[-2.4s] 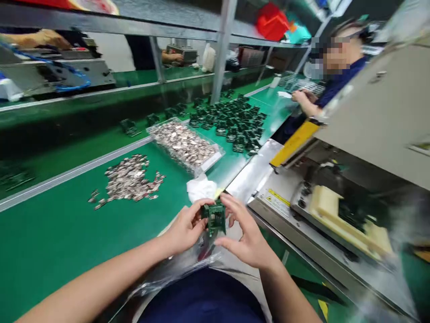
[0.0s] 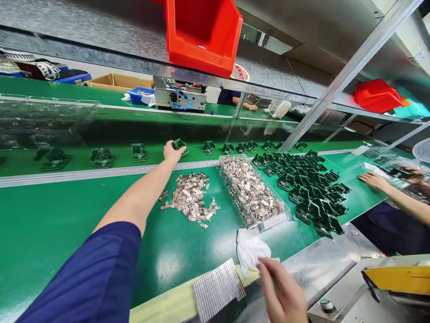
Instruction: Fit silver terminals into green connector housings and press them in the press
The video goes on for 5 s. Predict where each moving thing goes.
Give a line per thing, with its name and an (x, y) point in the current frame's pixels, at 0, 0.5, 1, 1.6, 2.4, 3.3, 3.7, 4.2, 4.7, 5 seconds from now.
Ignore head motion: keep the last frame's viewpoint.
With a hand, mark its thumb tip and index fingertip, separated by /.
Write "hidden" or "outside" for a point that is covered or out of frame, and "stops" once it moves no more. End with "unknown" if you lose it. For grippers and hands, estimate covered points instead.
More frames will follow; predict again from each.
green connector housing: (179, 145) (190, 149) stops
green connector housing: (138, 152) (138, 152) (158, 180) (207, 249) (211, 259) (224, 284) (245, 304) (239, 265) (239, 264) (240, 269)
small silver terminal: hidden (213, 202) (215, 223) (211, 257) hidden hidden hidden hidden hidden hidden
left hand: (187, 149)/(177, 142) (141, 166)/(127, 154) unknown

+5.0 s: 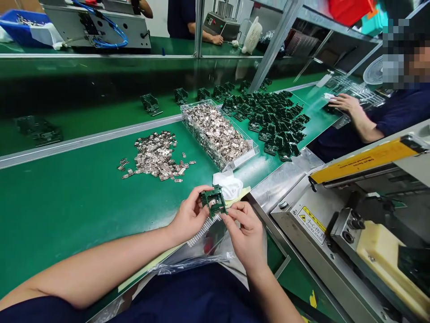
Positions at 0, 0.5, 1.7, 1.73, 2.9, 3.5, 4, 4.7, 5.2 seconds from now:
green connector housing: hidden (423, 275) outside outside (285, 225) (133, 99) (143, 105) stops
green connector housing: (214, 202) (218, 204) outside outside hidden hidden hidden hidden hidden
green connector housing: (37, 130) (37, 130) (37, 130) (37, 130) (37, 130) (37, 130) (37, 130) (73, 124) (147, 150)
small silver terminal: hidden hidden hidden hidden hidden hidden (189, 162) (199, 172) (198, 187)
left hand: (212, 205)/(212, 190) (211, 209)/(214, 194) outside outside (283, 233)/(293, 221) (145, 104)/(130, 91) (110, 121)/(93, 112) (84, 131)/(59, 114) (151, 162)/(145, 152)
right hand: (225, 214)/(219, 214) (216, 205)/(216, 210) outside outside unknown

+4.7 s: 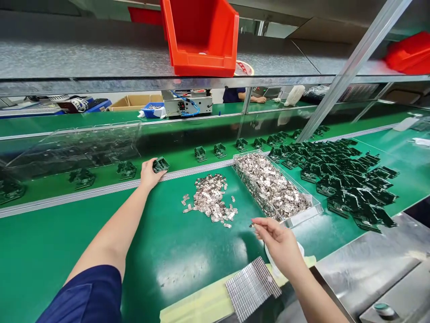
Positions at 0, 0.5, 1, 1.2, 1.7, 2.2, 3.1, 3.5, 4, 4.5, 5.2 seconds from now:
green connector housing: (160, 165) (208, 193) (252, 258) (253, 263) (252, 265) (263, 283) (273, 262) (273, 261) (275, 267) (278, 273) (297, 293)
small silver terminal: (252, 225) (256, 245) (256, 269) (256, 270) hidden hidden hidden hidden hidden hidden hidden
left hand: (166, 171)/(157, 160) (210, 206)/(205, 194) (252, 275)/(249, 243) (251, 276)/(250, 246) (252, 271)/(249, 249) (264, 286)/(257, 263) (276, 268)/(263, 246) (276, 267)/(264, 246) (275, 271)/(269, 250) (271, 276)/(272, 255) (289, 293)/(288, 269)
right hand: (253, 223)/(250, 221) (263, 248)/(262, 253) (263, 274)/(258, 275) (260, 271)/(257, 275) (257, 269)/(257, 271) (264, 286)/(269, 294) (275, 292)/(270, 309) (261, 304)/outside (297, 297)/(287, 292) (284, 277)/(281, 286) (313, 321)/(320, 286)

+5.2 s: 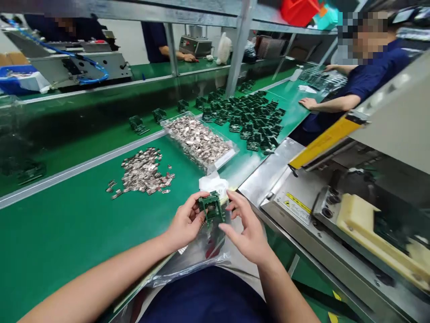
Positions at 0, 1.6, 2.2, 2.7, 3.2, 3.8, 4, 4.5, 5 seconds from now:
green connector housing: (393, 229) (260, 219) (204, 162) (122, 130) (135, 126) stops
green connector housing: (212, 209) (404, 230) hidden hidden hidden hidden hidden hidden hidden
green connector housing: (24, 170) (24, 170) (24, 170) (24, 170) (24, 170) outside outside (6, 223) (111, 215)
left hand: (208, 212)/(210, 198) (262, 228)/(278, 211) (193, 170)/(198, 149) (125, 132)/(107, 124) (53, 172)/(13, 164) (52, 174)/(15, 175) (77, 195)/(51, 196) (105, 200)/(84, 197) (143, 218)/(125, 208)

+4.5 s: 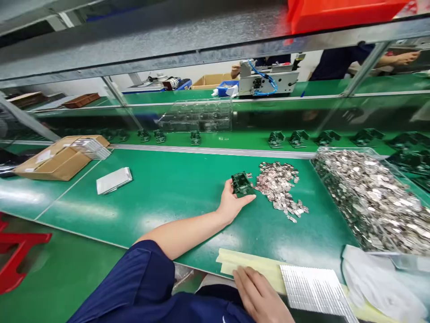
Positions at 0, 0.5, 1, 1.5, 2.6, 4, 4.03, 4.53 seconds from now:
green connector housing: (242, 185) (270, 222) (286, 234) (296, 251) (293, 263) (356, 284) (356, 285) (347, 281)
small silver terminal: hidden (305, 264) (297, 262) (310, 274) hidden hidden hidden hidden
left hand: (257, 196)/(240, 180) (284, 240)/(265, 214) (298, 254)/(281, 223) (301, 267)/(294, 236) (296, 264)/(291, 246) (375, 306)/(348, 265) (376, 305)/(349, 264) (365, 296)/(343, 262)
right hand: (251, 289)/(231, 274) (306, 267)/(301, 264) (304, 271)/(298, 273) (311, 280)/(306, 280) (301, 271)/(305, 274) outside outside (345, 322)/outside

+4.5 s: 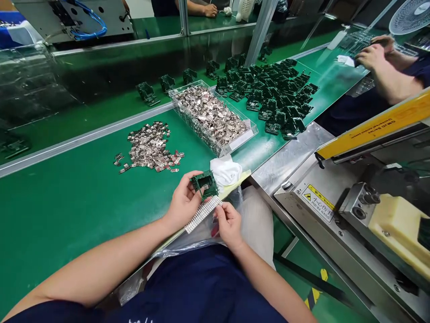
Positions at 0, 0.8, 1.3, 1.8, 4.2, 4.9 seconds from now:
green connector housing: hidden outside outside outside (122, 91) (132, 97)
green connector housing: (204, 185) (206, 188) (211, 190) (295, 234) hidden hidden
green connector housing: (12, 144) (12, 144) (12, 144) (12, 144) (12, 144) (32, 130)
left hand: (209, 187)/(202, 175) (205, 191)/(204, 176) (206, 197)/(207, 180) (280, 228)/(291, 203) (128, 94)/(111, 86) (54, 136)/(2, 126)
right hand: (217, 206)/(216, 215) (219, 198)/(214, 198) (209, 190)/(215, 199) (302, 263)/(328, 228) (225, 186)/(219, 180) (184, 152)/(186, 153)

